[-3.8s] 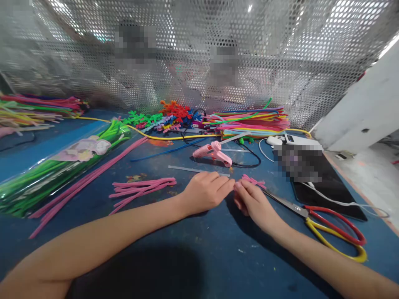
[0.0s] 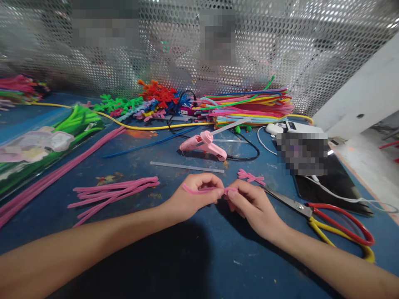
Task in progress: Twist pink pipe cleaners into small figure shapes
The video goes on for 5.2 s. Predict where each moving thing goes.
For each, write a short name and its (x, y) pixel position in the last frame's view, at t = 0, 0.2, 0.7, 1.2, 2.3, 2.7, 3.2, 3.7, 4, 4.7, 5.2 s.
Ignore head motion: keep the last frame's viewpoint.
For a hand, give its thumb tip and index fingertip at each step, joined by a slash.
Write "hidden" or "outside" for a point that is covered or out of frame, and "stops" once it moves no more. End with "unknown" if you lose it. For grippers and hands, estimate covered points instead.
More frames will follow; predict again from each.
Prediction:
pink pipe cleaner: (215, 190) (216, 190) (220, 188) (221, 188) (219, 186) (219, 189) (215, 199) (221, 183) (217, 190) (211, 194) (209, 196)
left hand: (226, 193)/(223, 195) (227, 193)/(224, 194) (227, 190)/(225, 193) (226, 190)/(224, 193) (226, 188)/(224, 191) (227, 194)/(226, 197) (227, 204)/(227, 205) (227, 186)/(223, 190) (229, 194)/(226, 196) (229, 196)/(225, 199) (226, 191)/(226, 194)
right hand: (227, 192)/(229, 206) (230, 186)/(230, 200) (224, 194)/(229, 202) (226, 192)/(226, 195) (229, 190)/(227, 193) (230, 194)/(230, 198) (228, 200)/(231, 207) (231, 184)/(227, 190) (229, 187)/(231, 200) (227, 188)/(229, 198) (229, 181)/(234, 200)

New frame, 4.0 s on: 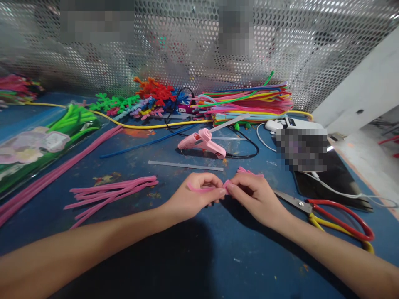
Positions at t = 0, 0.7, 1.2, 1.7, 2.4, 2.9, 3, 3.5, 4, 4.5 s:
pink pipe cleaner: (215, 188) (209, 192) (207, 195) (201, 216) (223, 186) (224, 179) (223, 193) (214, 199) (228, 199) (193, 251)
left hand: (228, 192)/(225, 194) (228, 194)/(224, 197) (224, 189)/(224, 192) (216, 190)/(230, 190) (232, 197)/(229, 201) (223, 183)/(222, 183) (218, 196)/(224, 194) (219, 196)/(226, 195) (230, 202)/(224, 208) (208, 227)/(222, 231)
right hand: (227, 185)/(230, 198) (226, 186)/(228, 196) (227, 179)/(232, 198) (229, 174)/(236, 193) (235, 191)/(242, 212) (254, 162)/(234, 189) (239, 168)/(231, 206) (230, 191)/(236, 215) (237, 206)/(233, 205) (225, 209)/(236, 227)

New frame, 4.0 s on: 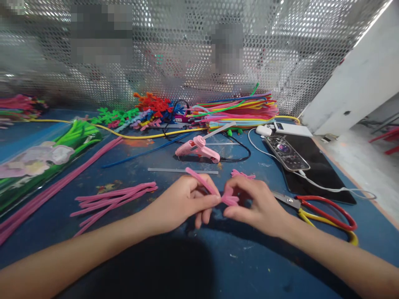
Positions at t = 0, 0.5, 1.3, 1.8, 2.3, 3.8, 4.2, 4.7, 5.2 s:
pink pipe cleaner: (220, 197) (191, 246) (220, 203) (219, 200) (214, 196) (220, 197) (216, 195) stops
left hand: (221, 200)/(217, 205) (204, 224)/(217, 227) (209, 207)/(221, 210) (208, 202)/(220, 205) (218, 196)/(212, 200) (225, 196)/(217, 193) (222, 192)/(216, 191) (223, 199)/(218, 196) (222, 197)/(209, 192)
right hand: (227, 201)/(226, 203) (219, 207)/(229, 222) (227, 179)/(223, 218) (221, 197)/(227, 205) (229, 202)/(222, 206) (225, 191)/(223, 189) (224, 202)/(220, 202) (225, 200)/(224, 201) (220, 198)/(222, 195)

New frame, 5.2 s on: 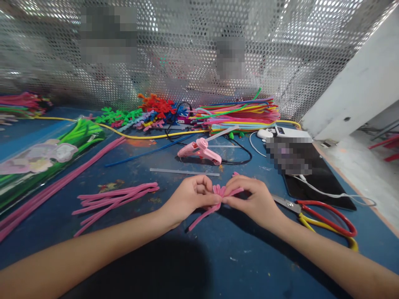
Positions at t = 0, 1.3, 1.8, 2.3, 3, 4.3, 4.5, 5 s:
pink pipe cleaner: (220, 196) (223, 190) (221, 189) (218, 189) (216, 186) (222, 192) (221, 191) (224, 186)
left hand: (225, 199)/(211, 193) (224, 196)/(221, 198) (223, 198)/(221, 194) (225, 201)/(220, 199) (223, 194)/(217, 192) (206, 193)/(215, 193) (210, 193)/(214, 193) (221, 189)/(221, 196)
right hand: (222, 200)/(224, 197) (224, 194)/(225, 199) (233, 188)/(231, 184) (233, 194)/(227, 196) (223, 197)/(216, 197) (218, 199)/(224, 210) (219, 199)/(225, 209) (223, 192)/(227, 201)

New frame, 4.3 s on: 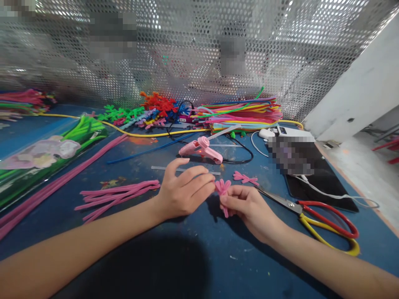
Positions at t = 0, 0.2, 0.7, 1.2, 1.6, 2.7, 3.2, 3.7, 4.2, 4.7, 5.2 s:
pink pipe cleaner: (223, 190) (222, 190) (225, 185) (223, 186) (221, 189) (218, 187) (214, 189) (212, 189) (215, 215) (209, 233) (211, 198)
left hand: (207, 191)/(216, 191) (211, 192)/(215, 192) (222, 188)/(222, 195) (221, 193)/(217, 193) (221, 203)/(217, 193) (223, 194)/(223, 192) (221, 196)/(221, 196) (221, 192)/(221, 197) (216, 214)/(226, 219) (218, 218)/(212, 216) (223, 213)/(210, 217)
right hand: (219, 198)/(225, 209) (219, 197)/(225, 208) (224, 190)/(227, 200) (221, 196)/(223, 202) (221, 198)/(220, 202) (225, 189)/(221, 207) (223, 199)/(227, 212) (222, 197)/(222, 207) (228, 212)/(231, 217) (226, 219)/(228, 225) (229, 230)/(229, 233)

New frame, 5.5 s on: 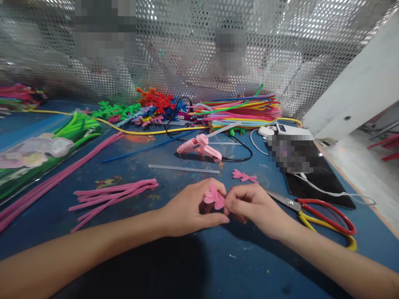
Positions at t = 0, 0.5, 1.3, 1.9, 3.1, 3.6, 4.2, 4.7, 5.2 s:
pink pipe cleaner: (215, 199) (206, 205) (216, 196) (214, 188) (212, 207) (214, 215) (214, 200) (219, 194) (217, 196)
left hand: (228, 220)/(224, 203) (218, 207)/(215, 222) (221, 188)/(216, 202) (223, 196)/(218, 201) (220, 206)/(200, 222) (222, 196)/(209, 220) (212, 181)/(201, 205) (223, 189)/(216, 192) (222, 190)/(213, 190)
right hand: (226, 205)/(229, 216) (223, 210)/(224, 220) (227, 199)/(224, 211) (224, 199)/(222, 207) (214, 222)/(225, 233) (214, 220)/(218, 231) (215, 204)/(216, 217) (223, 189)/(219, 187) (224, 186)/(224, 192)

